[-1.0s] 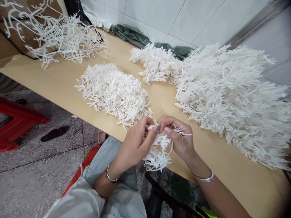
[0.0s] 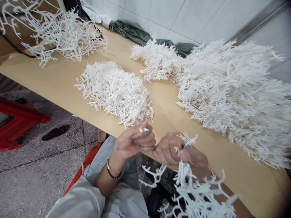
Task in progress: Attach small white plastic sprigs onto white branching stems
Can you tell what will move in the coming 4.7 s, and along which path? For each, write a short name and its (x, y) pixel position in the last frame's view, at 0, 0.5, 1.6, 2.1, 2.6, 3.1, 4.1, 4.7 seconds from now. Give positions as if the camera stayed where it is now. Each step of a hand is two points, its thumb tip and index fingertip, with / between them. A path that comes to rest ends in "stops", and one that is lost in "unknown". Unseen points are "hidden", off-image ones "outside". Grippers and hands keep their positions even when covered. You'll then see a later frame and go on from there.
white branching plastic stem: (191, 188) (168, 146) (185, 189) (189, 190) (192, 195) (176, 168) (164, 160) (202, 195)
left hand: (151, 121)/(137, 139) (141, 116)/(138, 115) (167, 164)/(158, 167) (168, 151)/(156, 154) (146, 141)/(141, 148) (135, 113)/(132, 114) (163, 141)/(157, 138) (142, 120)/(134, 141)
right hand: (179, 158)/(183, 163) (171, 115)/(176, 125) (174, 167)/(182, 172) (176, 149)/(180, 159) (181, 143)/(183, 155) (173, 128)/(179, 142) (161, 125)/(162, 135) (187, 145)/(189, 154)

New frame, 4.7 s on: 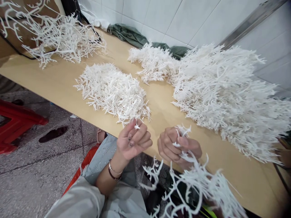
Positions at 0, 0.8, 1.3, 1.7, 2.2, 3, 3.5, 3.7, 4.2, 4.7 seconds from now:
white branching plastic stem: (191, 182) (176, 169) (175, 168) (163, 160) (158, 146) (149, 158) (152, 169) (159, 180) (183, 184) (158, 154)
left hand: (138, 117)/(131, 138) (122, 112)/(121, 127) (129, 109)/(120, 118) (149, 151)/(159, 150) (144, 139)/(143, 142) (145, 140)/(146, 140) (155, 150)/(137, 158) (152, 152)/(134, 162) (138, 143)/(123, 151) (125, 109)/(122, 120)
right hand: (177, 138)/(181, 148) (168, 127)/(172, 139) (168, 127)/(172, 139) (166, 122)/(169, 132) (182, 120)/(163, 107) (153, 148)/(155, 149) (151, 152)/(160, 158) (156, 161)/(164, 163) (175, 164)/(178, 163) (158, 130)/(161, 135)

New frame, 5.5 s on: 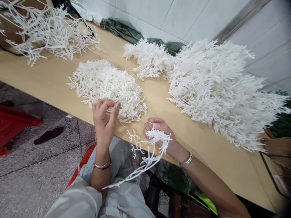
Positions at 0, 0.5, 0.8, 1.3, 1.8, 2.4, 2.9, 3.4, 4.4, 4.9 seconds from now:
white branching plastic stem: (151, 148) (148, 152) (158, 179) (177, 186) (175, 196) (170, 186) (169, 204) (203, 216) (188, 136) (179, 124)
small white plastic sprig: hidden hidden hidden hidden hidden hidden hidden (132, 162) (145, 139) (160, 133)
left hand: (117, 104)/(118, 110) (151, 137)/(142, 142) (149, 159)/(136, 162) (161, 149)/(146, 159) (159, 155)/(145, 164) (163, 152)/(149, 172) (156, 164)/(138, 171) (134, 143)/(132, 162) (139, 133)/(143, 144) (155, 132)/(156, 143)
right hand: (151, 125)/(155, 132) (149, 127)/(152, 134) (159, 157)/(164, 161) (173, 155)/(179, 167) (177, 161)/(187, 182) (167, 152)/(183, 168) (169, 182)/(179, 186) (201, 182)/(209, 193) (198, 109)/(201, 117) (157, 144)/(158, 138)

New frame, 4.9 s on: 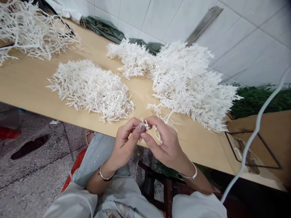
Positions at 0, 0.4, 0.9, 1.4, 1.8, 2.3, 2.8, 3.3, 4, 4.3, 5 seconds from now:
white branching plastic stem: (163, 118) (163, 118) (163, 118) (163, 118) (163, 118) (163, 118) (163, 118) (163, 118) (163, 118) (167, 120) (176, 146)
small white plastic sprig: (144, 126) (145, 149) (112, 132) (92, 110) (97, 104) (97, 111) (96, 94) hidden hidden hidden hidden
left hand: (140, 126)/(142, 135) (147, 138)/(131, 150) (104, 120)/(99, 140) (87, 99)/(88, 120) (94, 105)/(90, 119) (95, 100)/(87, 124) (95, 95)/(98, 104) (102, 103)/(102, 100) (99, 101)/(99, 99) (126, 111)/(131, 103) (179, 130)/(178, 137)
right hand: (142, 135)/(143, 130) (153, 148)/(165, 165) (140, 125)/(138, 150) (96, 99)/(108, 104) (91, 99)/(100, 114) (89, 99)/(106, 117) (83, 57)/(95, 76) outside/(26, 15) (171, 83)/(167, 88) (171, 105)/(173, 104) unknown

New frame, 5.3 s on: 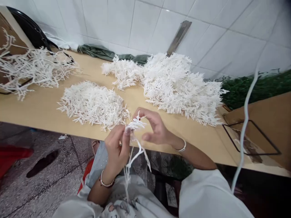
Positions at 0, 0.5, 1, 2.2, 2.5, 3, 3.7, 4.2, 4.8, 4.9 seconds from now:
white branching plastic stem: (135, 148) (120, 157) (123, 155) (119, 159) (118, 150) (120, 153) (122, 160) (123, 170) (125, 156) (127, 157)
left hand: (128, 130)/(131, 139) (130, 133)/(123, 135) (125, 128)/(121, 138) (112, 130)/(114, 146) (108, 118)/(109, 121) (116, 127)/(117, 126) (124, 134)/(115, 146) (118, 133)/(112, 151) (111, 120)/(111, 128) (111, 119)/(112, 126)
right hand: (143, 141)/(136, 126) (126, 139)/(135, 138) (124, 134)/(130, 140) (128, 136)/(129, 153) (131, 131)/(132, 145) (127, 133)/(132, 147) (125, 137)/(130, 148) (130, 144)/(133, 161) (134, 134)/(134, 150) (136, 135)/(135, 151)

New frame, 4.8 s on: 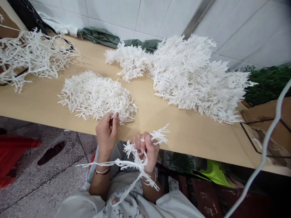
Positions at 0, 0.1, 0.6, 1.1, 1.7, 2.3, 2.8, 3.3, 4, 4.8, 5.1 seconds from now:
white branching plastic stem: (135, 160) (137, 160) (145, 161) (144, 159) (145, 164) (151, 167) (154, 167) (149, 162) (150, 160) (155, 171) (158, 175)
heap of small white sprigs: (98, 96) (98, 96) (98, 96) (98, 96) (96, 96) (95, 96) (96, 100) (101, 101) (101, 101) (97, 96) (98, 95)
left hand: (117, 116)/(117, 124) (117, 115)/(118, 123) (118, 114)/(120, 115) (134, 124)/(122, 100) (135, 120)/(143, 108) (140, 116)/(136, 112) (146, 95)/(140, 98) (123, 89)/(118, 83) (125, 99)/(129, 82) (141, 116)/(137, 116) (143, 117)/(133, 119)
right hand: (146, 135)/(144, 152) (148, 136)/(145, 152) (153, 137)/(150, 152) (152, 135)/(150, 151) (152, 140)/(152, 156) (159, 143)/(158, 160) (163, 144)/(162, 161) (158, 140)/(157, 157) (162, 139)/(158, 157) (166, 151)/(161, 167) (169, 153)/(164, 170)

